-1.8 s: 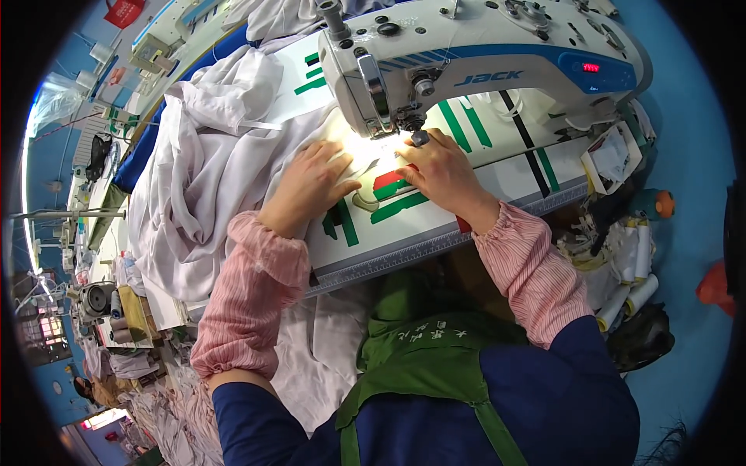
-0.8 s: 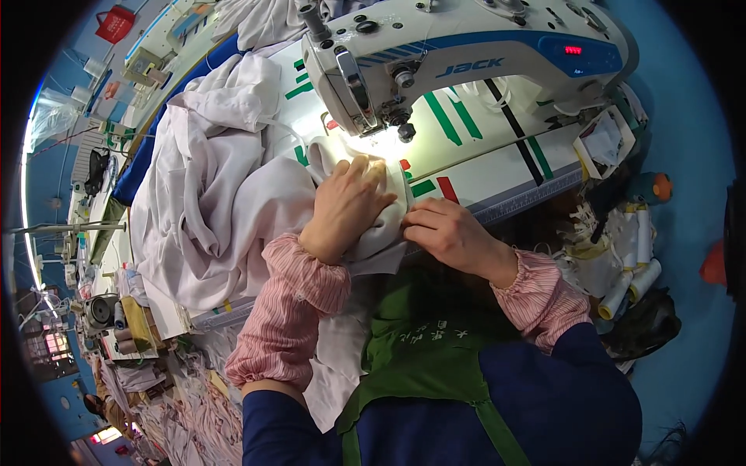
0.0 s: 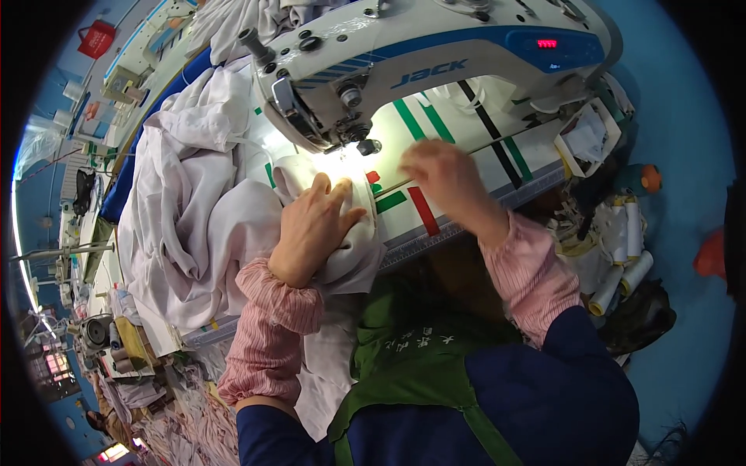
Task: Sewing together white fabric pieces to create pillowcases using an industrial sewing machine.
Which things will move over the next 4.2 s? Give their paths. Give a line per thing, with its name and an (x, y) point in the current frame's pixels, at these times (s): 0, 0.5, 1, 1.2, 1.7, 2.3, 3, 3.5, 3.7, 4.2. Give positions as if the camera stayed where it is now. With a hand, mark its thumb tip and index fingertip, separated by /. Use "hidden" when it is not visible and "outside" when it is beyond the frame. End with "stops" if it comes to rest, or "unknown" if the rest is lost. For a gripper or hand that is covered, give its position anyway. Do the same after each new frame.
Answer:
thin white ribbon: (410, 154) (418, 177) (349, 166) (345, 167) (356, 172) (351, 170) (346, 167) (350, 166) stops
left hand: (359, 213)/(346, 190) (403, 198)/(406, 175) (296, 183)/(288, 189) (288, 187)/(283, 190) (327, 183)/(325, 180) (325, 186)/(330, 175) (323, 184)/(323, 179) (328, 182)/(329, 177) (326, 183)/(326, 180) (322, 182)/(317, 183)
right hand: (407, 177)/(409, 166) (431, 177)/(432, 173) (390, 145)/(395, 143) (390, 141)/(386, 136) (365, 180)/(360, 162) (369, 177)/(368, 161) (370, 203)/(361, 199) (378, 196)/(372, 191) (373, 202)/(365, 197) (373, 204)/(366, 199)

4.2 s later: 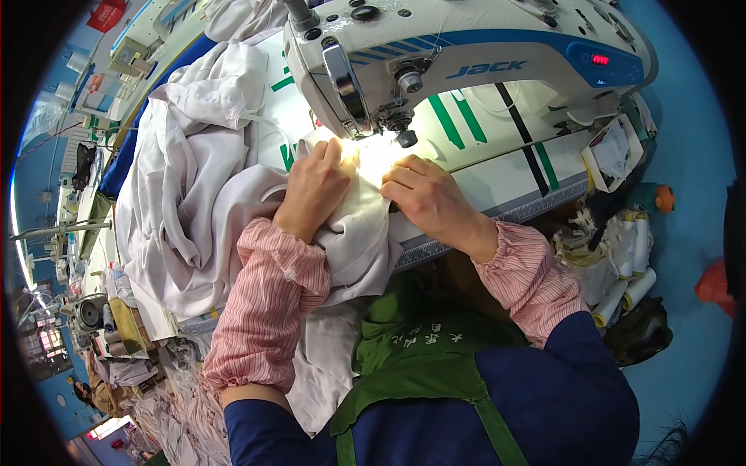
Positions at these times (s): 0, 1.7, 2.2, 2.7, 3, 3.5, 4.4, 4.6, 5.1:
thin white ribbon: (373, 153) (414, 141) (417, 139) hidden hidden hidden hidden hidden hidden
left hand: (340, 169)/(335, 170) (336, 170)/(350, 151) (339, 170)/(350, 152) (340, 172)/(350, 153) (341, 170)/(349, 155) (340, 162)/(340, 160) (344, 167)/(346, 157) (344, 163)/(345, 157) (325, 163)/(332, 149)
right hand: (396, 198)/(389, 192) (419, 167)/(443, 135) (422, 164)/(452, 131) (380, 173)/(387, 159) (382, 172)/(388, 162) (390, 142)/(390, 129) (399, 138)/(401, 132) (391, 158)/(399, 154) (364, 180)/(375, 192)

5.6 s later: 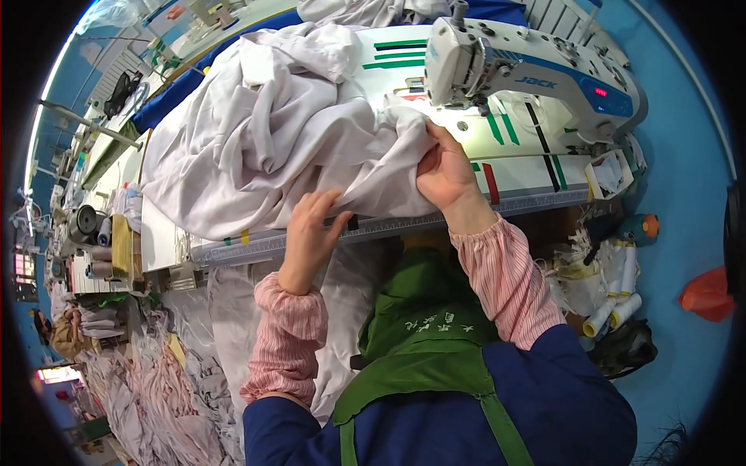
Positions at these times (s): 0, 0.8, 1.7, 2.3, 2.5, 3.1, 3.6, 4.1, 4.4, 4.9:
large white fabric piece: (280, 137) (284, 114) (261, 135) (288, 173) (291, 170) (268, 181) (234, 119) (242, 155) (211, 183) (199, 188)
left hand: (350, 213)/(342, 185) (178, 164)/(181, 152) (295, 246)/(260, 181) (266, 233)/(266, 225) (264, 223)/(264, 210) (72, 319)/(71, 310) (80, 363)/(73, 373) (94, 328)/(91, 334) (98, 331)/(93, 338) (102, 345)/(99, 354)
right hand: (429, 121)/(414, 115) (519, 147)/(487, 123) (476, 101)/(380, 75) (539, 202)/(483, 171) (546, 204)/(487, 170) (369, 271)/(345, 242) (236, 202)/(234, 171) (253, 257)/(249, 246) (252, 240)/(247, 231) (241, 232)/(248, 227)

